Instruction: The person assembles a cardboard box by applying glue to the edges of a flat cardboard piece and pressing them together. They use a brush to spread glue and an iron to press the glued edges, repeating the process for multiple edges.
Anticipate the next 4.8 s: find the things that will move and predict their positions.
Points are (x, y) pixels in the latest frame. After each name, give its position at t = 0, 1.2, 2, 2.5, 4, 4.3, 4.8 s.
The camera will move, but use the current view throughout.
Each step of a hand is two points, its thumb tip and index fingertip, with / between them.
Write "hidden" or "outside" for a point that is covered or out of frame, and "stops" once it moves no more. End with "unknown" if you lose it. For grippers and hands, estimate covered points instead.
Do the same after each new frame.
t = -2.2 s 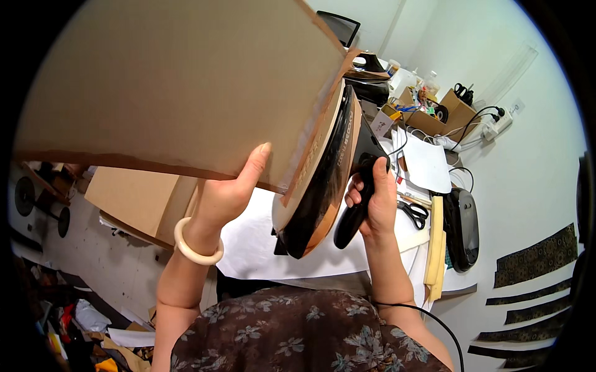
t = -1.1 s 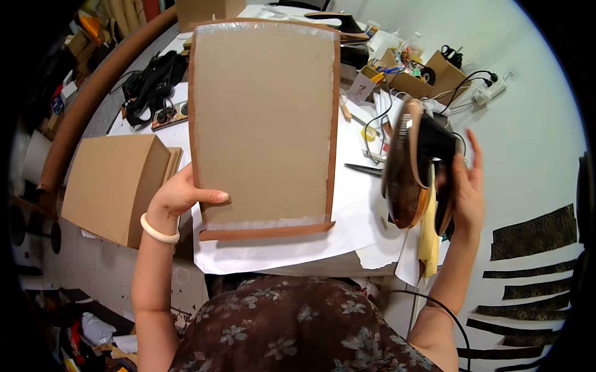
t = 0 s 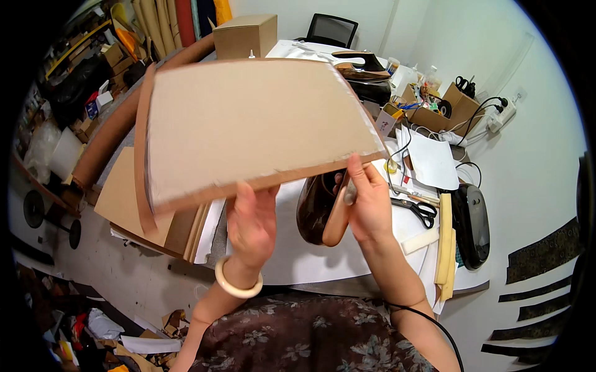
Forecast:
cardboard panel with brown trim: (256, 126) (246, 96) (209, 92) (248, 100) (208, 92) (205, 84) (286, 184)
black and copper clothes iron: (326, 206) (361, 196) (376, 172) (365, 193) (356, 173) (354, 177) (514, 191)
left hand: (248, 185)/(251, 146) (273, 149)/(267, 126) (241, 150)/(237, 129) (271, 162)/(268, 148) (260, 163)/(258, 149) (262, 152)/(262, 149) (267, 213)/(268, 194)
right hand: (355, 158)/(344, 163) (412, 159)/(384, 168) (442, 168)/(410, 168) (407, 158)/(382, 159) (416, 167)/(388, 173) (418, 170)/(390, 176) (527, 198)/(530, 201)

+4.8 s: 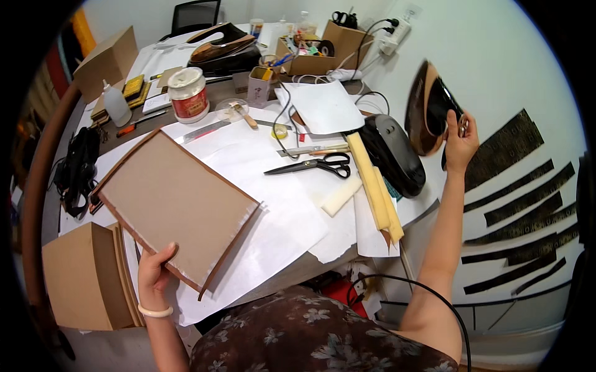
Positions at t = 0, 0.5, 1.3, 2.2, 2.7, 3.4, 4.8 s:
black and copper clothes iron: (432, 110) (404, 144) stops
mini iron with yellow handle: (267, 74) (267, 74) (288, 31) (268, 200) (266, 184) (258, 202) (250, 210)
left hand: (172, 246)/(167, 224) (170, 232)/(163, 217) (221, 243)/(208, 226) (223, 233)/(212, 233) (221, 232)/(211, 234) (219, 229)/(213, 233) (204, 253)/(194, 259)
right hand: (451, 113)/(455, 114) (410, 100)/(417, 95) (305, 21)/(312, 24) (283, 198)/(286, 191) (282, 183)/(284, 177) (274, 196)/(273, 191) (265, 202)/(268, 197)

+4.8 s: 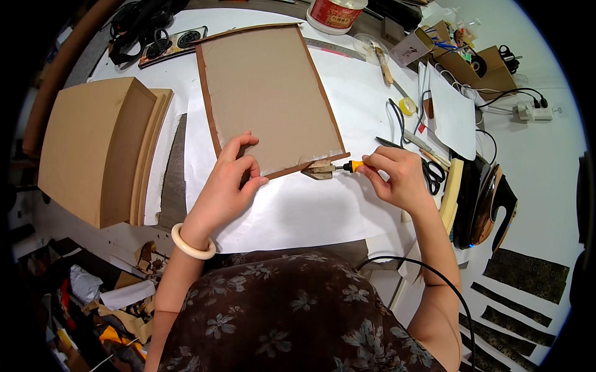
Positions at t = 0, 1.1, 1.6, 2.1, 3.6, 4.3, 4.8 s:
cardboard panel with brown trim: (268, 98) (264, 98) (264, 100) (260, 103) stops
mini iron with yellow handle: (348, 167) (320, 167) (303, 177) (292, 184) (264, 195) (271, 201) (281, 197)
left hand: (264, 179)/(249, 181) (262, 174)/(250, 178) (238, 189)/(225, 180) (232, 190)/(218, 193) (221, 169)/(231, 164) (222, 161)/(233, 158) (225, 165)/(236, 159)
right hand: (365, 168)/(371, 166) (337, 171)/(346, 171) (322, 180)/(329, 177) (314, 183)/(318, 180) (280, 205)/(288, 200) (283, 209)/(289, 204) (295, 205)/(301, 201)

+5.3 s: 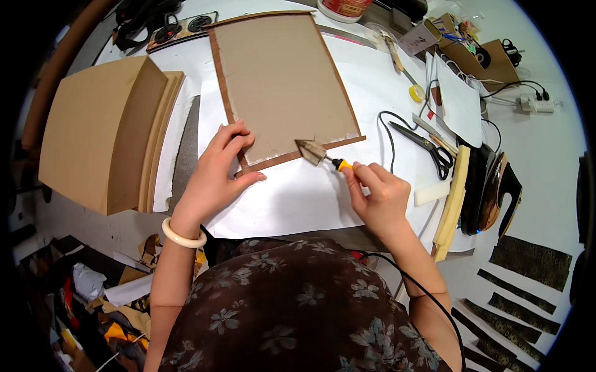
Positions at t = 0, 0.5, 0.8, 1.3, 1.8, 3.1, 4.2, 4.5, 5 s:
cardboard panel with brown trim: (282, 86) (292, 84) (294, 84) (299, 84) (298, 79) (320, 97) (328, 113) (328, 113) (316, 65)
mini iron with yellow handle: (338, 164) (385, 145) (385, 153) (385, 139) (398, 119) (466, 141) (431, 130) (424, 101) (464, 88)
left hand: (260, 179)/(252, 146) (258, 177)/(251, 144) (258, 176)/(250, 145) (257, 177)/(249, 145) (316, 149)/(320, 115) (168, 96)/(156, 63) (252, 162)/(249, 157) (251, 140)/(257, 140) (242, 84)/(240, 79)
right hand: (350, 172)/(357, 175) (395, 153)/(401, 160) (395, 158)/(402, 161) (395, 148)/(402, 147) (405, 128)/(401, 135) (464, 140)/(451, 147) (421, 136)/(417, 141) (409, 107)/(409, 111) (465, 96)/(453, 97)

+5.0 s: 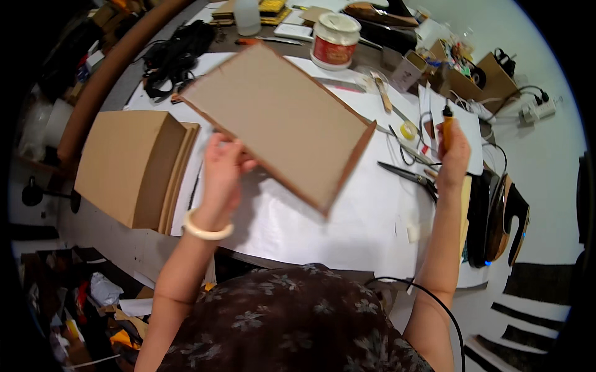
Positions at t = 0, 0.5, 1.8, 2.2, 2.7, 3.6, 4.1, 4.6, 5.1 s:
cardboard panel with brown trim: (279, 123) (304, 155) (298, 152) (302, 152) (301, 149) (303, 148) (310, 147) (306, 149) (302, 150)
mini iron with yellow handle: (448, 113) (422, 212) (375, 176) (410, 191) (398, 223) (391, 210) (407, 196) (389, 208) (386, 206)
left hand: (242, 137)/(241, 132) (273, 167)/(266, 151) (350, 210)/(342, 199) (354, 205)/(347, 201) (357, 197)/(353, 197) (358, 191)/(356, 191) (317, 215)/(305, 203) (313, 218)/(302, 206) (307, 213)/(299, 206)
right hand: (449, 122)/(439, 126) (431, 215)/(436, 212) (361, 201)/(369, 194) (414, 198)/(417, 201) (405, 228)/(417, 228) (398, 216)/(411, 216) (414, 200)/(421, 199) (399, 208)/(407, 206) (395, 207)/(405, 202)

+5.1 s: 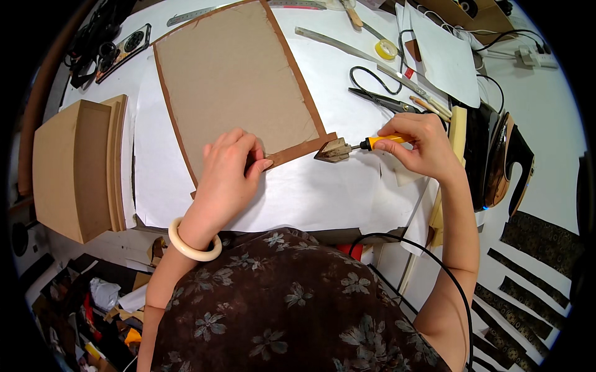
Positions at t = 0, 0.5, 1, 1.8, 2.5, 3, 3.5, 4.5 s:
mini iron with yellow handle: (366, 144) (367, 144) (368, 144) (369, 144) (365, 142) (361, 136) (346, 143) (317, 149)
left hand: (264, 165)/(253, 159) (254, 174)/(248, 158) (198, 193)/(190, 181) (238, 184)/(226, 178) (263, 162)/(250, 162) (263, 161)/(251, 160) stops
right hand: (377, 145)/(390, 139) (378, 143)/(388, 138) (382, 143)/(390, 138) (381, 143)/(391, 137) (377, 141)/(387, 137) (371, 135)/(384, 132) (359, 139)/(371, 134) (331, 150)/(345, 146)

